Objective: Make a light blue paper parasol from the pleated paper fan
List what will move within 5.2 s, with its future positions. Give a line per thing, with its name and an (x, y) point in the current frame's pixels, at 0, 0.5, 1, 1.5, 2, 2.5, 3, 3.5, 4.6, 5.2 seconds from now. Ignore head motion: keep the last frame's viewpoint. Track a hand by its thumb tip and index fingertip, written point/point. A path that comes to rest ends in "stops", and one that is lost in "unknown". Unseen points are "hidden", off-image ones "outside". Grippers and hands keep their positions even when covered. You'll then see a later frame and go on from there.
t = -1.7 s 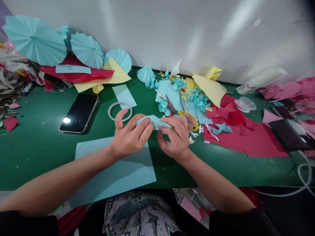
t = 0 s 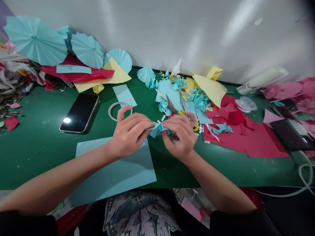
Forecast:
light blue pleated paper fan: (157, 129) (157, 131) (154, 122) (154, 122) (153, 125) (154, 124) (152, 124) (156, 125) (155, 120) (154, 119)
left hand: (150, 126)/(152, 129) (149, 126)/(152, 131) (150, 124)/(149, 130) (144, 123)/(148, 129) (148, 125)/(150, 131) (150, 130)/(151, 135) (152, 133)/(154, 137) (160, 143)/(159, 109) (158, 135)/(151, 112) (159, 136)/(150, 111)
right hand: (164, 126)/(161, 128) (163, 129)/(159, 132) (163, 126)/(160, 128) (164, 126)/(160, 128) (157, 130)/(157, 129) (159, 129)/(157, 130) (157, 131)/(154, 129) (173, 121)/(161, 122) (159, 124)/(160, 121) (163, 122)/(165, 123)

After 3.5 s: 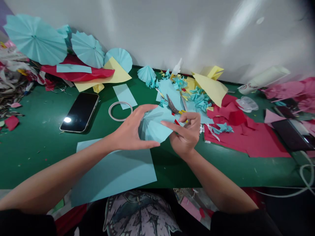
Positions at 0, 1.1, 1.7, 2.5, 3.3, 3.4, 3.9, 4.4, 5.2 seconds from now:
light blue pleated paper fan: (157, 125) (155, 119) (155, 119) (153, 118) (153, 118) (153, 118) (155, 118) stops
left hand: (160, 143)/(159, 108) (158, 135)/(152, 112) (159, 136)/(150, 110) (150, 121)/(143, 108) (151, 125)/(146, 111) stops
right hand: (174, 121)/(161, 122) (160, 124)/(161, 121) (163, 122)/(165, 123) (159, 124)/(160, 118) (159, 125)/(158, 120) (158, 126)/(156, 121) (160, 124)/(162, 117) (161, 123)/(162, 121) (165, 122)/(164, 120)

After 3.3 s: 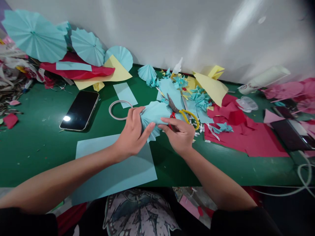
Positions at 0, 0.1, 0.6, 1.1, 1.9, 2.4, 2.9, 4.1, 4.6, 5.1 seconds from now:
left hand: (152, 124)/(147, 110) (151, 123)/(148, 110) (150, 122)/(147, 110) (151, 123)/(148, 109) (151, 123)/(147, 109) (149, 118)/(140, 103) (146, 109)/(145, 113) (145, 109)/(144, 112) (142, 106)/(141, 111) unknown
right hand: (160, 124)/(159, 119) (159, 125)/(158, 120) (161, 123)/(163, 116) (163, 122)/(164, 120) (166, 121)/(165, 119) (168, 118)/(172, 117) (168, 118)/(171, 116) (167, 118)/(169, 119) (164, 122)/(168, 120) (162, 124)/(164, 112)

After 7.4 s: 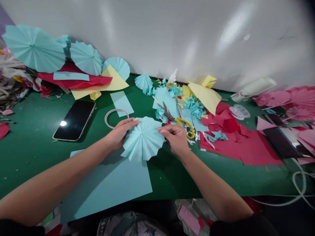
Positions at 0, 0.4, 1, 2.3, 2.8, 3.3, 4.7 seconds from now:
light blue pleated paper fan: (143, 137) (147, 126) (148, 126) (161, 97) (159, 97) (160, 95) (146, 93)
right hand: (160, 129)/(158, 129) (161, 129)/(160, 133) (157, 130)/(160, 122) (173, 96)/(167, 98) (167, 101)/(163, 104) (168, 98)/(165, 97) (161, 102)/(160, 91)

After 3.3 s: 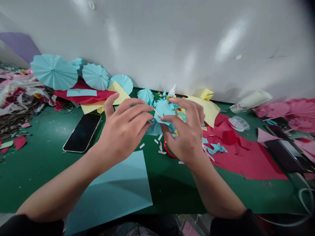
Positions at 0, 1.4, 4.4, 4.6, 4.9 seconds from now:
light blue pleated paper fan: (157, 119) (146, 116) (147, 118) (152, 117) (155, 116)
left hand: (149, 122)/(152, 120) (141, 107)/(133, 111) unknown
right hand: (164, 121)/(162, 120) (159, 124)/(158, 114) (152, 131)/(149, 118) (158, 125)/(155, 116) (172, 118)/(167, 109)

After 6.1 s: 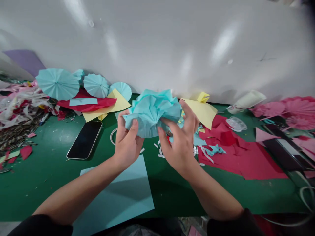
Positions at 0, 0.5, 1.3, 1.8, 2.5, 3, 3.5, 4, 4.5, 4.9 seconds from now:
light blue pleated paper fan: (153, 115) (157, 118) (152, 116) (152, 114) (151, 116) (154, 117) (153, 120) (150, 126) (150, 131) (157, 118)
left hand: (139, 118)/(133, 114) (144, 126)/(137, 124) (141, 121)/(133, 117) (139, 121)/(132, 117) (137, 120)/(131, 116) (143, 123)/(139, 116) (143, 118)/(142, 116) (142, 118)/(144, 117) (145, 123)/(144, 121) (135, 117)/(132, 108)
right hand: (160, 128)/(159, 123) (166, 124)/(163, 124) (166, 127)/(166, 127) (169, 124)/(169, 120) (168, 125)/(168, 125) (159, 128)/(157, 126) (160, 126)/(161, 126) (163, 125)/(162, 123) (160, 126)/(159, 124) (166, 130)/(161, 123)

